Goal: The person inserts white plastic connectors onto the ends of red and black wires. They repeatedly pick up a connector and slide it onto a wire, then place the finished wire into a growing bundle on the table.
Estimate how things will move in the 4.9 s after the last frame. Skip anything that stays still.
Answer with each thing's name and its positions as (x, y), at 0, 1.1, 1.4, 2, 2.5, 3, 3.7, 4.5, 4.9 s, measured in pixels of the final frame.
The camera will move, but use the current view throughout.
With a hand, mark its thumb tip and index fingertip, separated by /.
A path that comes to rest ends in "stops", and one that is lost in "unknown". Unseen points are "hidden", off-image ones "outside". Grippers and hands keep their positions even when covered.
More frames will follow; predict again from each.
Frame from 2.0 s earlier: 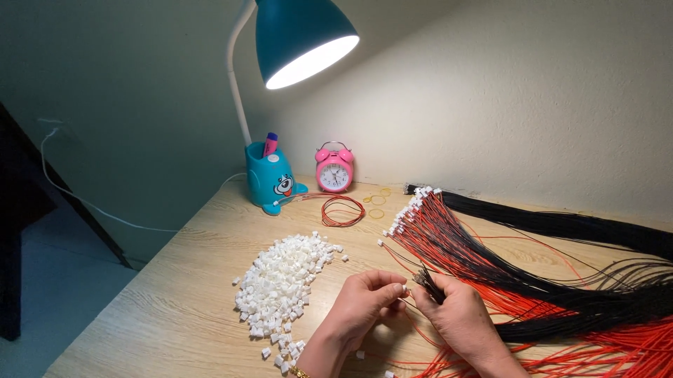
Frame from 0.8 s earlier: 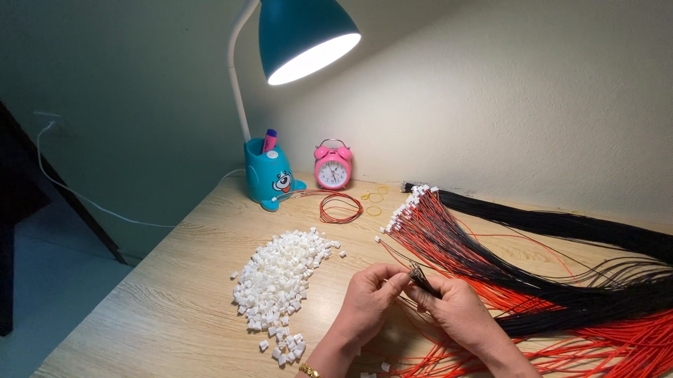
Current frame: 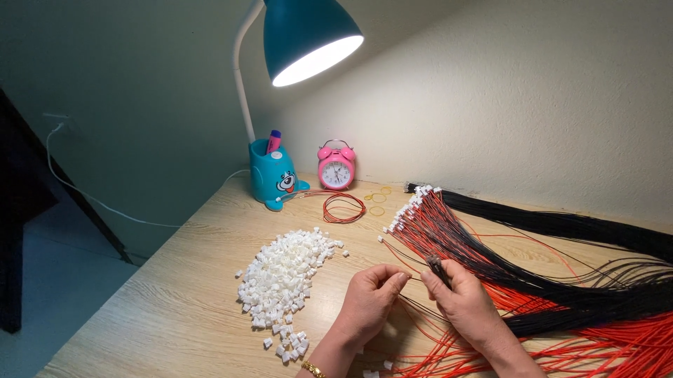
red wire with white connector: hidden (401, 272) (405, 275) (408, 280) (407, 279) (409, 280) (411, 283) hidden hidden
left hand: (407, 275)/(409, 282) (399, 272)/(403, 269) (402, 274)/(400, 275) (405, 277)/(407, 276) (404, 276)/(406, 275) (406, 280)/(408, 278) (408, 280)/(412, 280) (416, 275)/(417, 272) (394, 286)/(392, 270)
right hand: (424, 273)/(433, 289) (424, 271)/(420, 278) (419, 277)/(419, 281) (419, 278)/(416, 277) (418, 280)/(419, 283) (418, 280)/(420, 285) (417, 281)/(418, 288) (407, 276)/(414, 291) (413, 279)/(415, 281)

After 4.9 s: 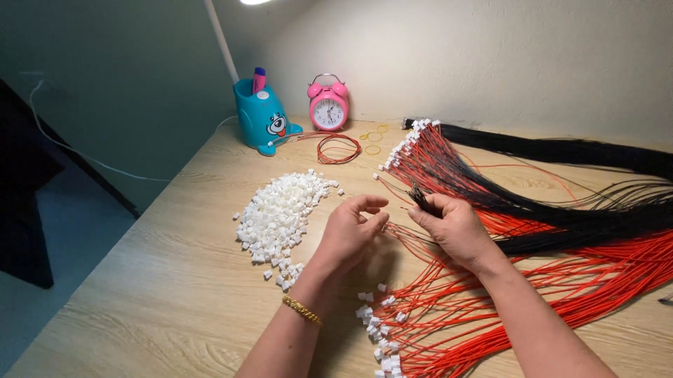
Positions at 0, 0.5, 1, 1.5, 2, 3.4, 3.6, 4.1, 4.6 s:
red wire with white connector: hidden (391, 294) (392, 225) (396, 214) (398, 215) hidden hidden hidden hidden
left hand: (387, 217)/(385, 202) (395, 306)/(392, 285) (388, 224)/(390, 219) (392, 211)/(399, 208) (393, 210)/(399, 209) (406, 206)/(406, 199) (404, 205)/(405, 200) (397, 206)/(401, 203) (384, 206)/(390, 197)
right hand: (406, 210)/(408, 211) (409, 219)/(410, 219) (417, 206)/(419, 212) (408, 220)/(409, 219) (402, 219)/(404, 218) (394, 216)/(394, 218) (398, 223)/(394, 222) (407, 211)/(411, 216) (412, 210)/(409, 209)

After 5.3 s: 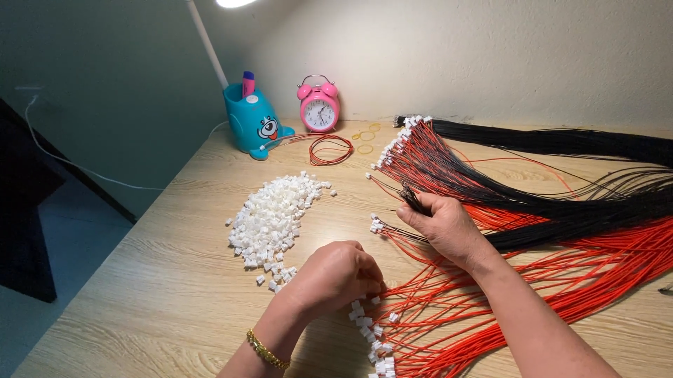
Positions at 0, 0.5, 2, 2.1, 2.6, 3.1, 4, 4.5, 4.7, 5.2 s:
small bunch of red and black wires with connectors: (399, 232) (405, 235) (408, 243) (409, 243) (408, 247) (408, 234) (407, 238) (408, 239) (397, 232) (398, 232)
red wire with white connector: (382, 291) (382, 218) (388, 216) (388, 215) (391, 218) hidden hidden hidden hidden hidden
left hand: (378, 289)/(383, 287) (382, 222)/(378, 211) (383, 209)/(388, 220) (384, 207)/(389, 219) (387, 210)/(392, 221) (380, 208)/(384, 214) (394, 211)/(395, 211) (389, 214)/(393, 213) (373, 223)/(371, 202) (363, 288)/(365, 284)

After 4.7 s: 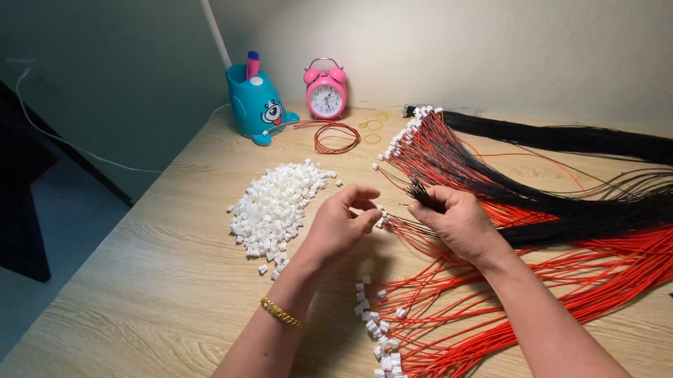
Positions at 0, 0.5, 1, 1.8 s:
small bunch of red and black wires with connectors: (404, 226) (405, 225) (423, 232) (420, 233)
red wire with white connector: (367, 280) (375, 282) (409, 209) (398, 208)
left hand: (380, 215)/(378, 194) (368, 282)/(370, 278) (409, 208)/(402, 205) (397, 206)/(396, 202)

